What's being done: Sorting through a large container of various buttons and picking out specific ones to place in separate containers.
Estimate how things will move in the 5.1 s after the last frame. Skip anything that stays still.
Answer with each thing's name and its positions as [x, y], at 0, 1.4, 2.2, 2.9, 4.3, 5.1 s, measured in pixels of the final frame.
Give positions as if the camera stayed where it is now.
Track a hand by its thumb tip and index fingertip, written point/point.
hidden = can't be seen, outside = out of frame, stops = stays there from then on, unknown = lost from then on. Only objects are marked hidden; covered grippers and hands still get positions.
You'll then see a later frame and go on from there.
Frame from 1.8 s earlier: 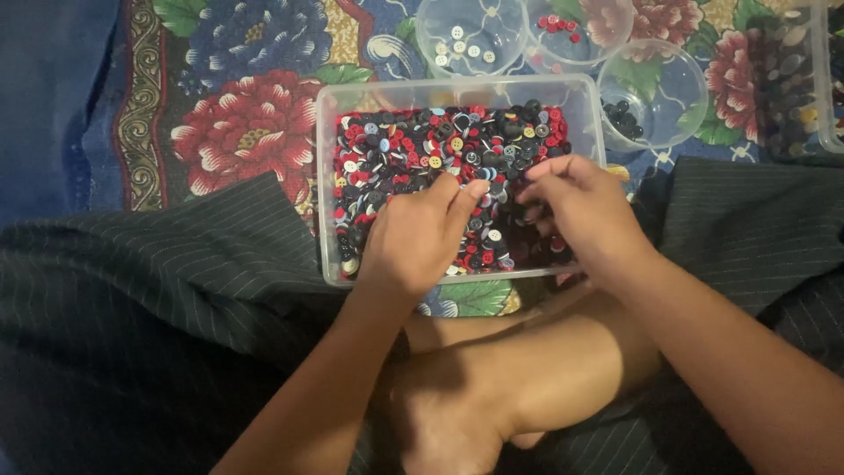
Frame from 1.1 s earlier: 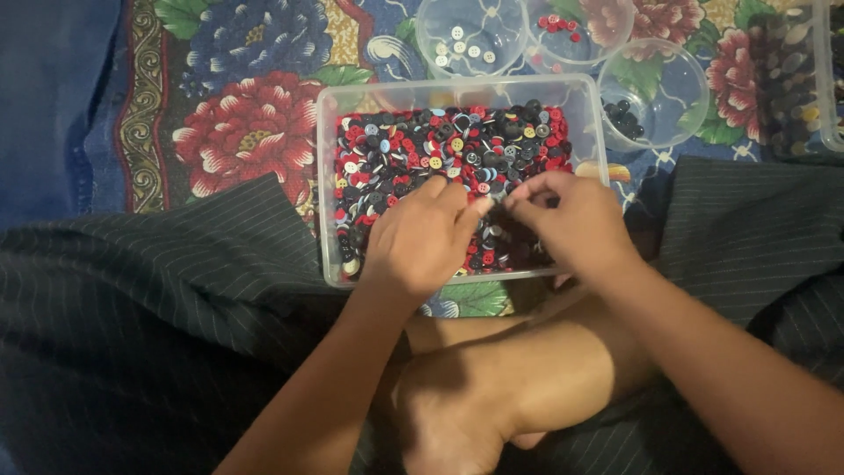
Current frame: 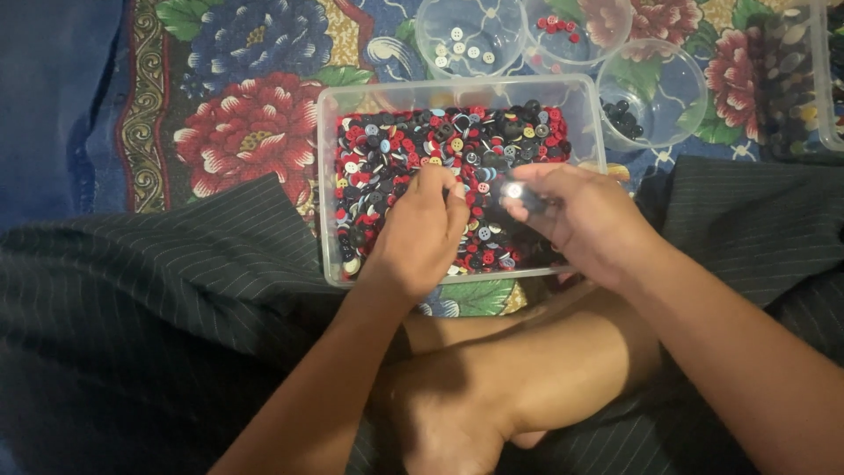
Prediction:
left hand: [457, 191]/[450, 194] [471, 197]/[473, 211] [473, 226]/[470, 223] [463, 193]/[447, 215] [468, 195]/[466, 192] [482, 209]/[460, 193]
right hand: [536, 176]/[516, 170] [520, 175]/[519, 169] [518, 168]/[525, 211] [495, 226]/[501, 219] [610, 109]/[616, 117] [568, 130]/[568, 121]

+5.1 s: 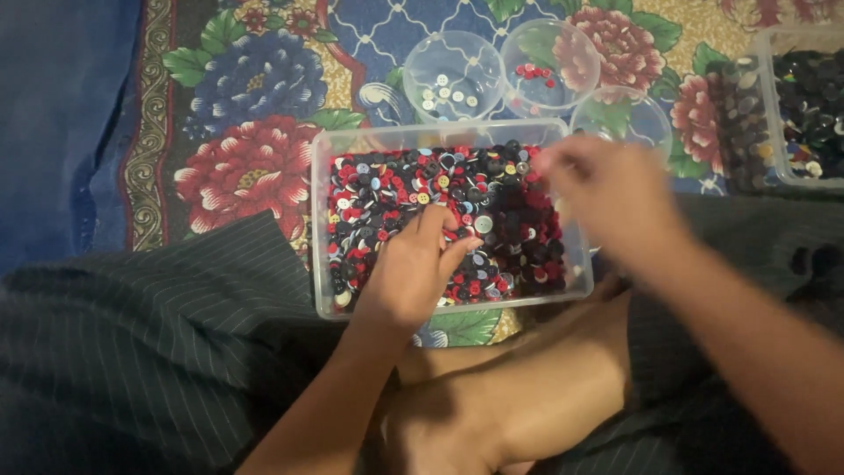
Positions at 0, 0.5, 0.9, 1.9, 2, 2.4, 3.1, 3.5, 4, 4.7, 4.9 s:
bunch of black buttons: hidden hidden hidden [587, 215] [593, 192] hidden hidden hidden hidden hidden hidden
left hand: [471, 245]/[450, 229] [465, 257]/[458, 236] [500, 245]/[489, 230] [574, 224]/[591, 184] [518, 207]/[530, 176] [405, 230]/[412, 209] [418, 233]/[410, 240] [417, 226]/[411, 234] [408, 234]/[405, 227] [412, 223]/[409, 212] [403, 224]/[413, 219]
right hand: [550, 170]/[550, 161] [469, 251]/[463, 235] [507, 224]/[478, 232] [571, 178]/[564, 188] [582, 154]/[577, 169] [611, 132]/[605, 128] [488, 255]/[484, 247] [503, 220]/[494, 205] [505, 220]/[497, 195] [515, 206]/[507, 187] [516, 222]/[505, 213]

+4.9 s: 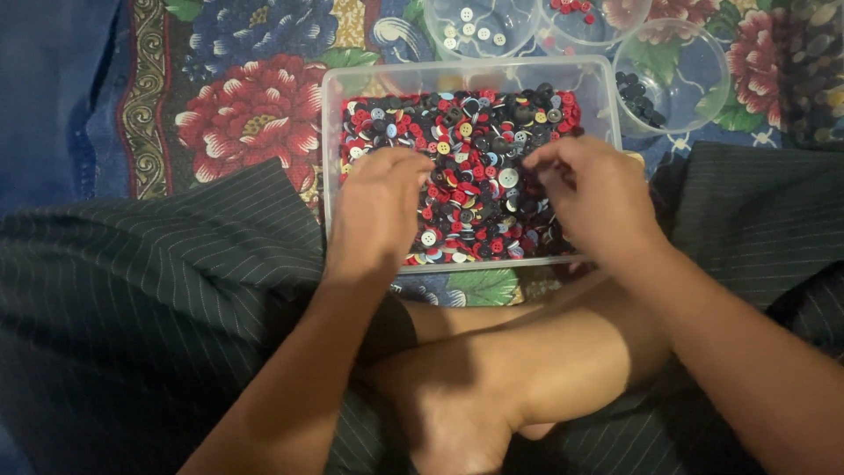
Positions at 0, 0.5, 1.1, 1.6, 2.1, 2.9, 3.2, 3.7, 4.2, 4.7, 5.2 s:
left hand: [423, 175]/[434, 171] [454, 197]/[451, 188] [445, 179]/[434, 176] [435, 180]/[434, 162] [451, 191]/[456, 185] [442, 182]/[448, 177] [441, 182]/[449, 172] [448, 182]/[460, 166] [467, 190]/[463, 181] [444, 169]/[446, 162] [462, 176]/[456, 184]
right hand: [544, 177]/[532, 168] [502, 205]/[494, 189] [525, 197]/[537, 190] [528, 184]/[523, 177] [507, 184]/[496, 168] [515, 179]/[522, 169] [503, 187]/[483, 168] [526, 166]/[522, 157] [527, 173]/[516, 162] [539, 165]/[521, 155] [515, 149]/[526, 177]

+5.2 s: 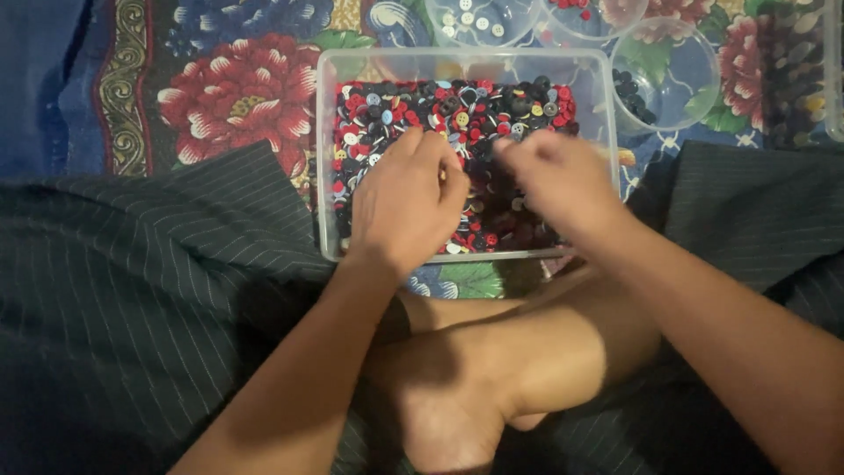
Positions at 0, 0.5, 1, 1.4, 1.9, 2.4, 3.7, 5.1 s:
bunch of red buttons: hidden hidden hidden hidden hidden [508, 175] [519, 177] [530, 183]
left hand: [452, 171]/[446, 180] [453, 182]/[446, 189] [450, 158]/[442, 166] [452, 181]/[452, 185] [448, 180]/[441, 191] [427, 164]/[434, 158] [440, 189]/[437, 192] [429, 152]/[423, 168]
right hand: [504, 147]/[513, 175] [478, 184]/[482, 177] [516, 168]/[523, 163] [497, 173]/[494, 178] [485, 187]/[485, 177] [508, 157]/[502, 161] [503, 158]/[504, 164] [532, 161]/[511, 165]

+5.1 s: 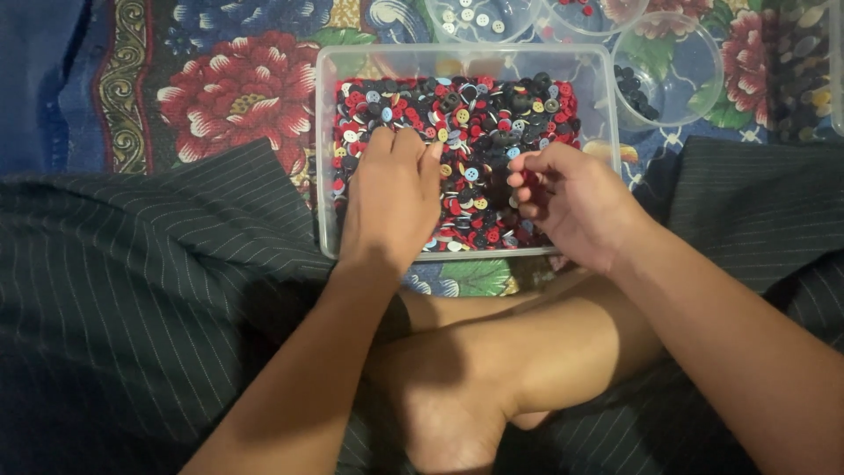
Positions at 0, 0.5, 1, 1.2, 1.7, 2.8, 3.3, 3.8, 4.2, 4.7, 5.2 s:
left hand: [430, 150]/[424, 166] [436, 166]/[429, 175] [429, 177]/[428, 184] [428, 156]/[428, 170] [436, 145]/[429, 184] [449, 155]/[421, 198] [445, 158]/[427, 186] [447, 165]/[438, 175] [454, 175]/[441, 187] [456, 174]/[449, 177] [445, 164]/[443, 164]
right hand: [534, 160]/[513, 164] [534, 163]/[510, 166] [533, 164]/[511, 169] [538, 155]/[519, 161] [561, 138]/[561, 152] [555, 146]/[554, 157] [533, 150]/[531, 148] [556, 130]/[554, 126] [577, 54]/[579, 55] outside outside

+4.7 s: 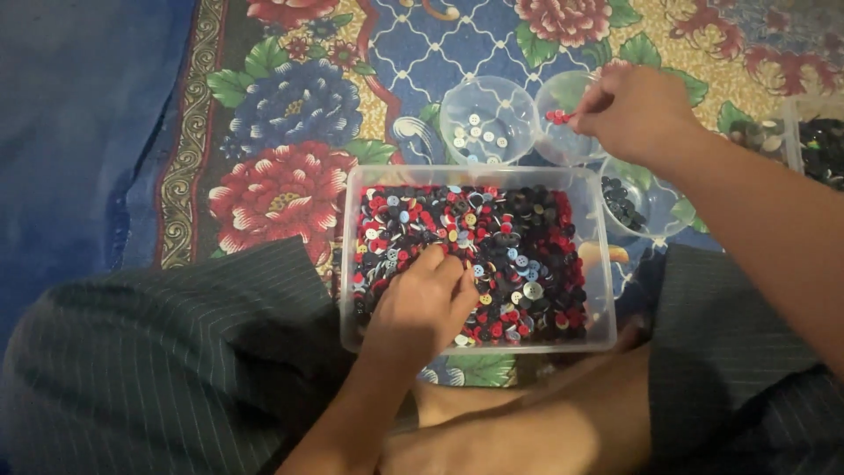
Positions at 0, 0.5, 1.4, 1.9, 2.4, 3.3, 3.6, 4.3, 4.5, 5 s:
left hand: [466, 282]/[459, 284] [456, 275]/[454, 275] [552, 205]/[569, 178] [610, 135]/[624, 118] [627, 131]/[651, 127] [617, 106]/[630, 92] [636, 115]/[640, 119] [520, 282]/[518, 270] [497, 306]/[499, 286] [487, 305]/[480, 291]
right hand: [584, 128]/[591, 126] [584, 136]/[572, 124] [567, 301]/[554, 290] [565, 297]/[555, 288] [562, 293]/[553, 282] [561, 301]/[551, 290] [561, 296]/[552, 288] [558, 303]/[545, 271] [552, 304]/[542, 284] [550, 299]/[541, 289]

